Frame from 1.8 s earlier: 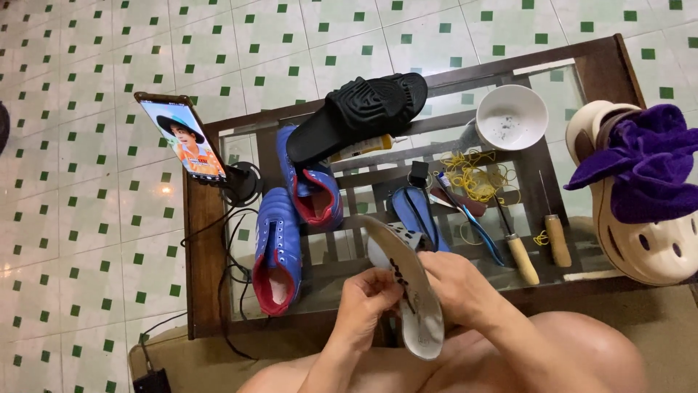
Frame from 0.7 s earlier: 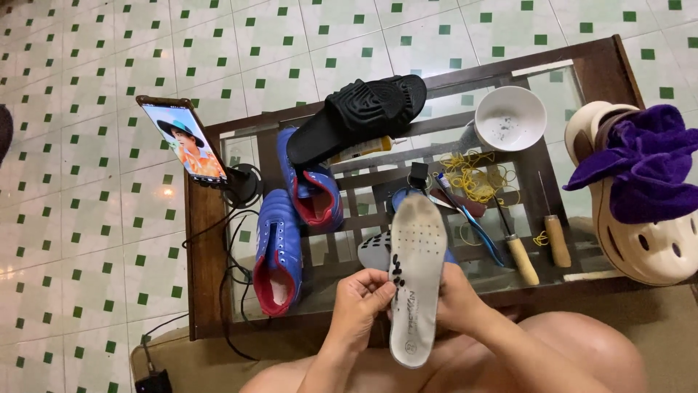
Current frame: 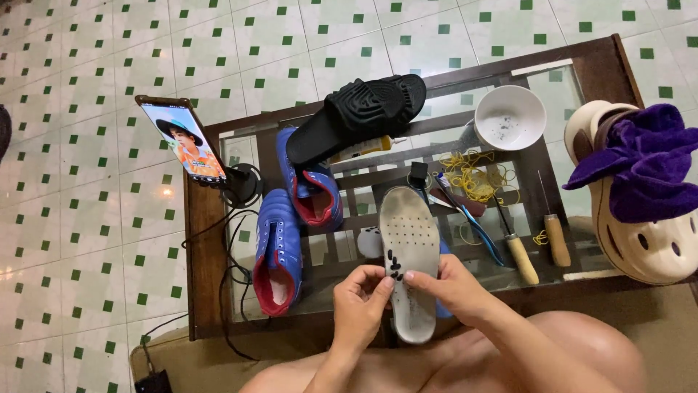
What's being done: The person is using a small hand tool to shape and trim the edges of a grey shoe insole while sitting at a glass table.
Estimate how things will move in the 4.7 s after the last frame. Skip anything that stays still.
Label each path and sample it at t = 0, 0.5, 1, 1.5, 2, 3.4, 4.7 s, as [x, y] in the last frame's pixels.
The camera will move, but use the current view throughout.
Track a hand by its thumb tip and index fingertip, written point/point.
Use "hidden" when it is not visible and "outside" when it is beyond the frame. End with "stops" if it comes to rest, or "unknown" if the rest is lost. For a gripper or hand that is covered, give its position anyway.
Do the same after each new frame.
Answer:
grey shoe insole: [411, 264] [410, 263] [394, 258] [401, 266] [412, 274] [405, 263] [407, 261]
left hand: [391, 278]/[390, 278] [390, 275]/[394, 277] [384, 275]/[382, 283] [390, 286]/[383, 293] [398, 289]/[391, 297] [393, 280]/[387, 289] [391, 277]/[388, 285]
right hand: [406, 276]/[395, 276] [405, 272]/[413, 251] [403, 271]/[404, 262] [404, 284]/[403, 281] [407, 285]/[414, 288] [407, 278]/[401, 273] [406, 274]/[407, 268]

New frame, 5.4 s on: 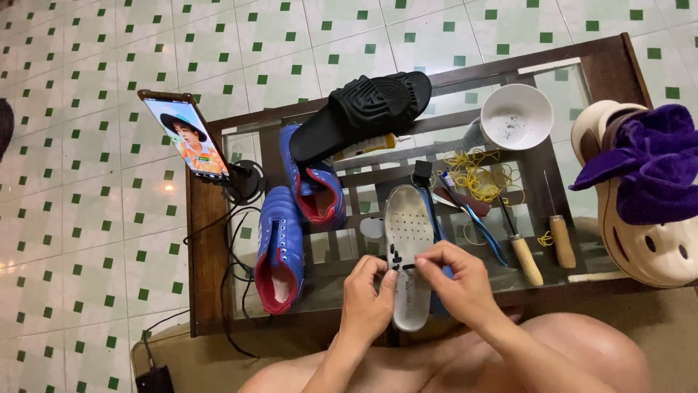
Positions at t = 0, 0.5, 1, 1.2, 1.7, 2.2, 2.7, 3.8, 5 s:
grey shoe insole: [410, 258] [415, 264] [401, 282] [402, 275] [407, 266] [405, 274] [407, 281] [417, 287] [407, 272]
black lace strip: [404, 265] [419, 264] [380, 296] [381, 291] [395, 286] [387, 281] [393, 286] [402, 291] [390, 269]
left hand: [391, 272]/[388, 279] [398, 274]/[398, 278] [398, 278]/[396, 272] [393, 275]/[390, 267] [393, 273]/[396, 272] [388, 273]/[390, 268] [398, 284]/[392, 281] [408, 287]/[411, 270] [397, 276]/[394, 275]
right hand: [422, 261]/[419, 266] [426, 270]/[413, 263] [411, 282]/[404, 279] [416, 286]/[402, 278] [409, 279]/[405, 285] [428, 268]/[412, 283] [409, 289]/[404, 287] [413, 281]/[408, 286] [425, 252]/[415, 255]

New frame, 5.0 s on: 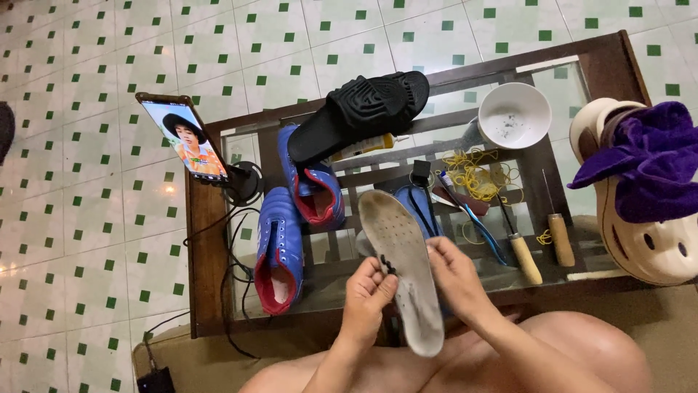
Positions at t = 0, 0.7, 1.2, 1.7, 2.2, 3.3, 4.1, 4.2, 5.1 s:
grey shoe insole: [406, 272] [413, 260] [402, 260] [406, 268] [411, 270] [408, 266] stops
black lace strip: [389, 270] [396, 264] [395, 264] [400, 269] [405, 268] [401, 265] stops
left hand: [396, 276]/[393, 275] [392, 271]/[394, 278] [391, 273]/[393, 280] [398, 282]/[397, 288] [397, 275]/[398, 281] stops
right hand: [424, 252]/[414, 255] [411, 269]/[402, 272] [407, 273]/[404, 271] [407, 278]/[411, 281] [412, 274]/[416, 277] [407, 276]/[411, 276] [410, 270]/[411, 274] [409, 273]/[409, 270] [410, 273]/[399, 269]

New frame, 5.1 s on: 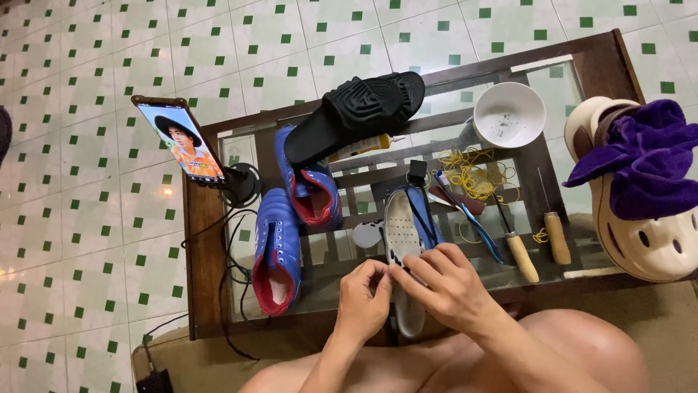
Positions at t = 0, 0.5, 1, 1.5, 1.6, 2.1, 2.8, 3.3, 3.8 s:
grey shoe insole: [405, 262] [405, 260] [396, 264] [409, 262] [412, 261] [414, 272] [417, 262] [421, 253] [421, 254]
black lace strip: [395, 262] [400, 264] [404, 265] [400, 268] [409, 275] [406, 275] [411, 273] [414, 260] [415, 260]
left hand: [389, 273]/[391, 281] [388, 270]/[389, 277] [378, 271]/[373, 283] [383, 269]/[390, 274] [387, 271]/[394, 271] [398, 280]/[397, 273] [352, 268]/[357, 265] [212, 188]/[167, 162] [217, 180]/[176, 157]
right hand: [407, 272]/[396, 268] [414, 268]/[414, 266] [439, 263]/[423, 247] [407, 277]/[398, 267] [410, 270]/[400, 269] [413, 283]/[407, 279] [412, 269]/[407, 265] [415, 255]/[410, 251] [417, 256]/[413, 255]

